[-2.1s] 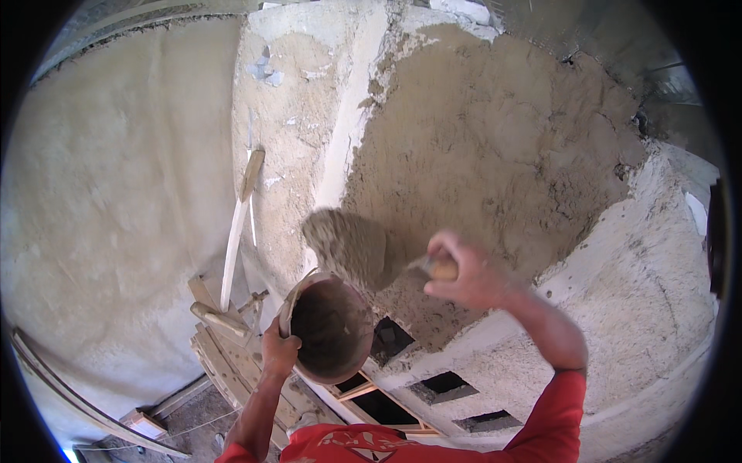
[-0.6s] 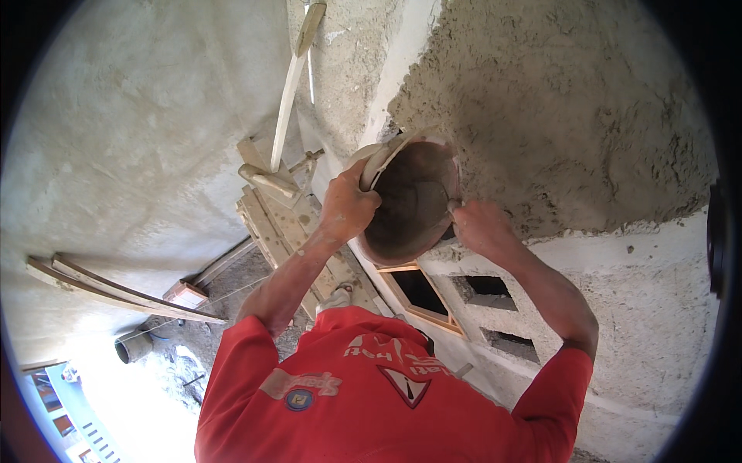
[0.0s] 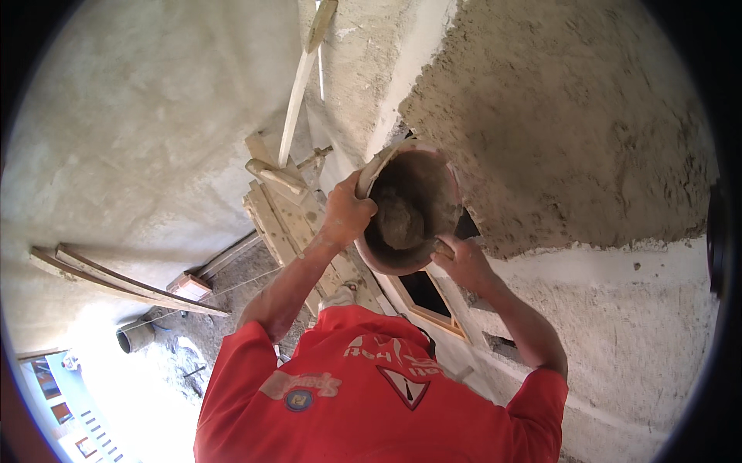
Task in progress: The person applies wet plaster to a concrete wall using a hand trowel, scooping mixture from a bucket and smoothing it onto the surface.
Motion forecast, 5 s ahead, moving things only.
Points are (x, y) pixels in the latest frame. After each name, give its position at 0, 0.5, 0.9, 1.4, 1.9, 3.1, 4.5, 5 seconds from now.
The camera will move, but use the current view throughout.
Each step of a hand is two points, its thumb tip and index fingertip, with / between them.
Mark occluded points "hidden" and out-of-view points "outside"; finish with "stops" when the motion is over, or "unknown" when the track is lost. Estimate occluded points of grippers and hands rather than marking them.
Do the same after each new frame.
plaster-coated red bucket: (408, 210) (392, 186) (362, 195) (372, 207) (381, 200) (403, 194) (373, 178) (371, 202)
wooden-handled trowel: (410, 228) (488, 88) hidden (629, 14) (450, 195) (443, 192) hidden hidden
left hand: (370, 204)/(371, 175) (349, 194)/(347, 165) (324, 206)/(319, 182) (335, 219)/(330, 194) (345, 205)/(339, 181) (372, 188)/(375, 155) (326, 191)/(322, 161) (331, 216)/(326, 188)
right hand: (434, 258)/(438, 241) (548, 164)/(555, 120) unknown

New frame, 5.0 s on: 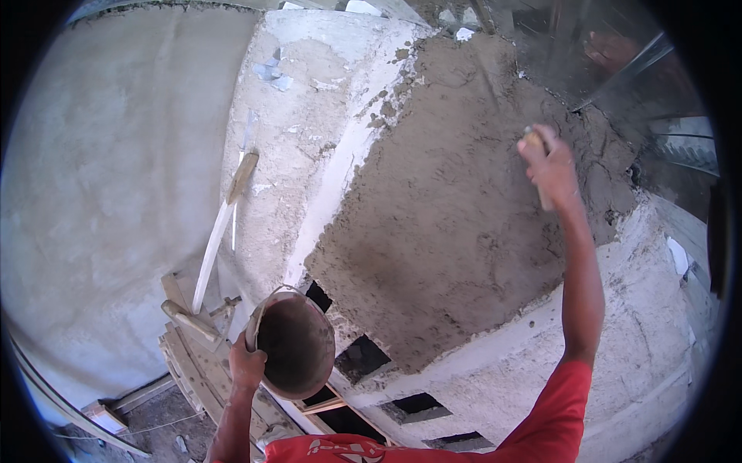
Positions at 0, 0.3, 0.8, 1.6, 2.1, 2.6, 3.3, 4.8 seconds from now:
plaster-coated red bucket: (292, 344) (308, 344) (325, 331) (336, 352) (333, 341) (326, 340) (302, 321) (307, 358)
wooden-handled trowel: (503, 113) (389, 291) (336, 318) (354, 357) (336, 363) (331, 359) (379, 234) (447, 90)
left hand: (260, 356)/(253, 333) (277, 348)/(270, 324) (292, 329)/(291, 307) (301, 343)/(306, 323) (318, 333)/(316, 309) (302, 337)/(297, 313) (275, 331)/(268, 305) (278, 366)/(270, 342)
right hand: (519, 146)/(527, 133) (436, 297)/(427, 281) (371, 339)/(358, 324) (400, 355)/(381, 345) (363, 378)/(357, 365) (354, 379)/(355, 366) (432, 273)/(437, 241) (454, 109)/(460, 112)

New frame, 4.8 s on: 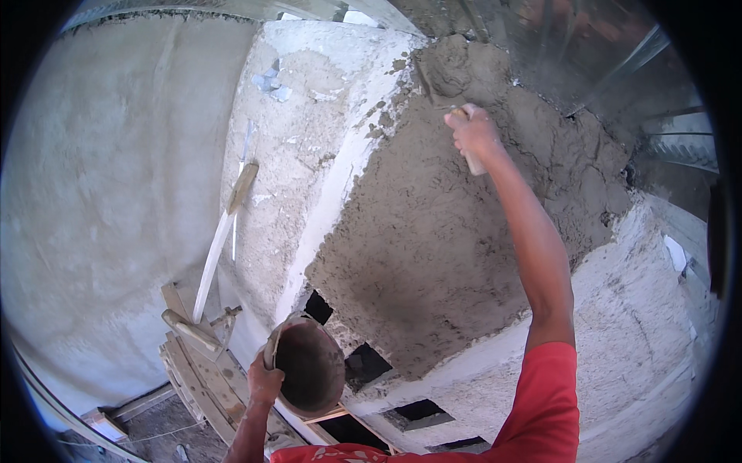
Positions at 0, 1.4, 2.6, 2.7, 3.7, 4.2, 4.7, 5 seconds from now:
plaster-coated red bucket: (306, 366) (315, 366) (343, 374) (345, 374) (357, 377) (360, 371) (340, 352) (316, 351)
wooden-handled trowel: (441, 97) (451, 114) (345, 350) (351, 372) (357, 403) (356, 382) (400, 317) (412, 250)
left hand: (278, 374)/(270, 351) (290, 375)/(281, 352) (312, 379)/(310, 355) (313, 377)/(313, 355) (342, 377)/(335, 353) (333, 379)/(323, 354) (312, 365)/(303, 340) (288, 367)/(280, 343)
right hand: (447, 116)/(453, 118) (523, 171)/(501, 145) (379, 369)/(365, 357) (377, 381)/(362, 371) (378, 411)/(369, 400) (381, 404)/(380, 390) (441, 349)/(443, 324) (502, 306)/(487, 252)

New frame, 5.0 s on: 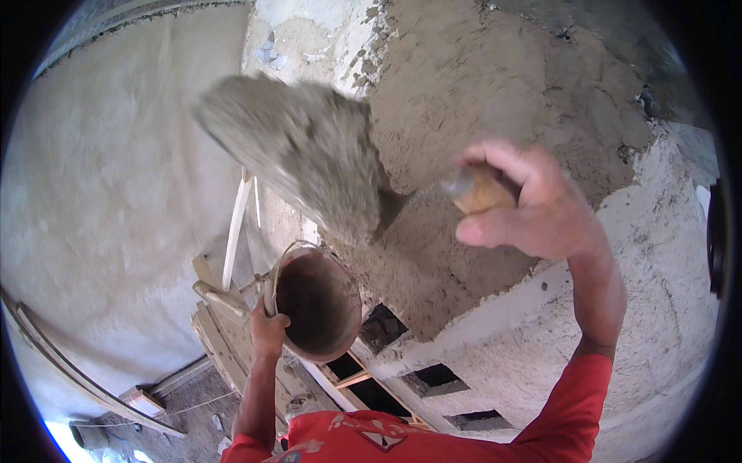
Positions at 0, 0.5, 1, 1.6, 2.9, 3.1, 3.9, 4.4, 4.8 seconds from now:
plaster-coated red bucket: (314, 303) (317, 322) (328, 324) (316, 333) (338, 344) (342, 348) (355, 377) (357, 379) (365, 356)
wooden-handled trowel: (339, 171) (536, 76) (467, 129) (513, 100) (643, 141) (657, 147) (670, 142) (526, 284) (413, 344)
left hand: (285, 319)/(280, 295) (288, 332)/(285, 313) (298, 334)/(294, 315) (289, 343)/(286, 321) (310, 352)/(309, 332) (313, 356)/(312, 335) (330, 389)/(324, 367) (328, 391)/(323, 369) (335, 367)/(330, 340)
right hand: (459, 239)/(448, 175) (562, 117)/(564, 112) (500, 160)/(505, 150) (550, 124)/(556, 127) (680, 188)/(687, 168) (687, 202)/(692, 175) (683, 199)/(679, 184) (559, 326)/(556, 308) (459, 367)/(450, 352)

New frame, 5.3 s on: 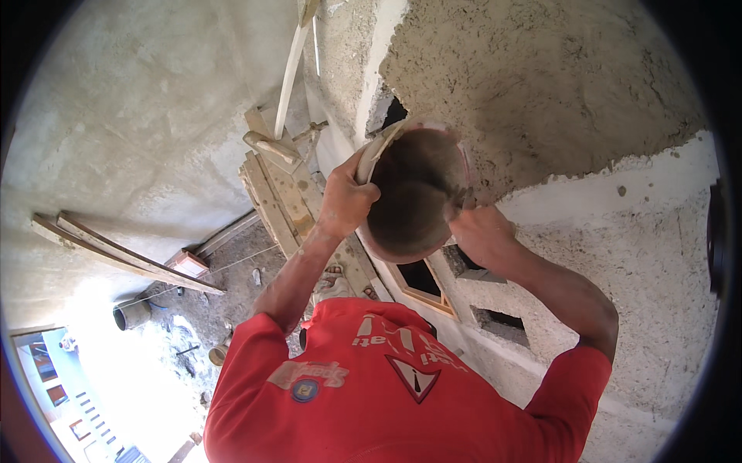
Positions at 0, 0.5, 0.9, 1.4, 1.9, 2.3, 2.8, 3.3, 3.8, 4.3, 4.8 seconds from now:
plaster-coated red bucket: (413, 192) (428, 200) (434, 182) (418, 181) (418, 184) (433, 174) (386, 137) (351, 146) (362, 165) (367, 136) (360, 131)
wooden-handled trowel: (435, 192) (424, 223) (450, 171) (421, 221) (431, 190) (439, 200) (445, 86) outside (599, 44) (405, 140) (369, 169)
left hand: (372, 191)/(379, 157) (394, 194)/(393, 156) (397, 180)/(399, 140) (401, 186)/(398, 147) (378, 190)/(382, 159) (389, 180)/(396, 150) (344, 154)/(345, 128) (315, 169)/(313, 143) (327, 182)/(328, 156) (317, 161)/(318, 130) (311, 145)/(317, 109)
right hand: (466, 234)/(454, 212) (466, 247)/(453, 229) (481, 201)/(473, 183) (426, 235)/(424, 217) (460, 236)/(461, 220) (458, 241)/(464, 226) (511, 160)/(524, 129) outside (618, 72)/(615, 67) (443, 174)/(438, 156) (416, 184)/(401, 165)

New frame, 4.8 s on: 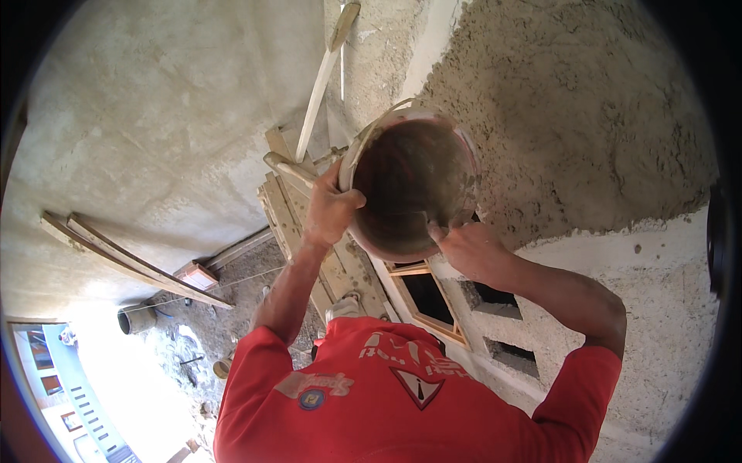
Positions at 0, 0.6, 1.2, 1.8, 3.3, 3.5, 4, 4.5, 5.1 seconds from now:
plaster-coated red bucket: (409, 186) (426, 209) (434, 186) (439, 182) (435, 161) (427, 162) (431, 159) (424, 108) (379, 132)
wooden-handled trowel: (412, 221) (439, 193) (444, 165) (450, 188) (447, 194) (448, 218) (430, 176) (470, 100) outside
left hand: (360, 198)/(365, 159) (379, 220)/(382, 180) (401, 210)/(387, 169) (394, 208)/(387, 162) (422, 189)/(421, 140) (432, 204)/(440, 159) (394, 176)/(380, 136) (373, 138)/(366, 108) (336, 164)/(331, 135)
right hand: (456, 238)/(442, 218) (472, 221)/(463, 203) (468, 203)/(465, 184) (483, 218)/(480, 203) (462, 219)/(462, 209) (445, 229)/(446, 217) (457, 214)/(458, 199) (527, 160)/(534, 127) unknown

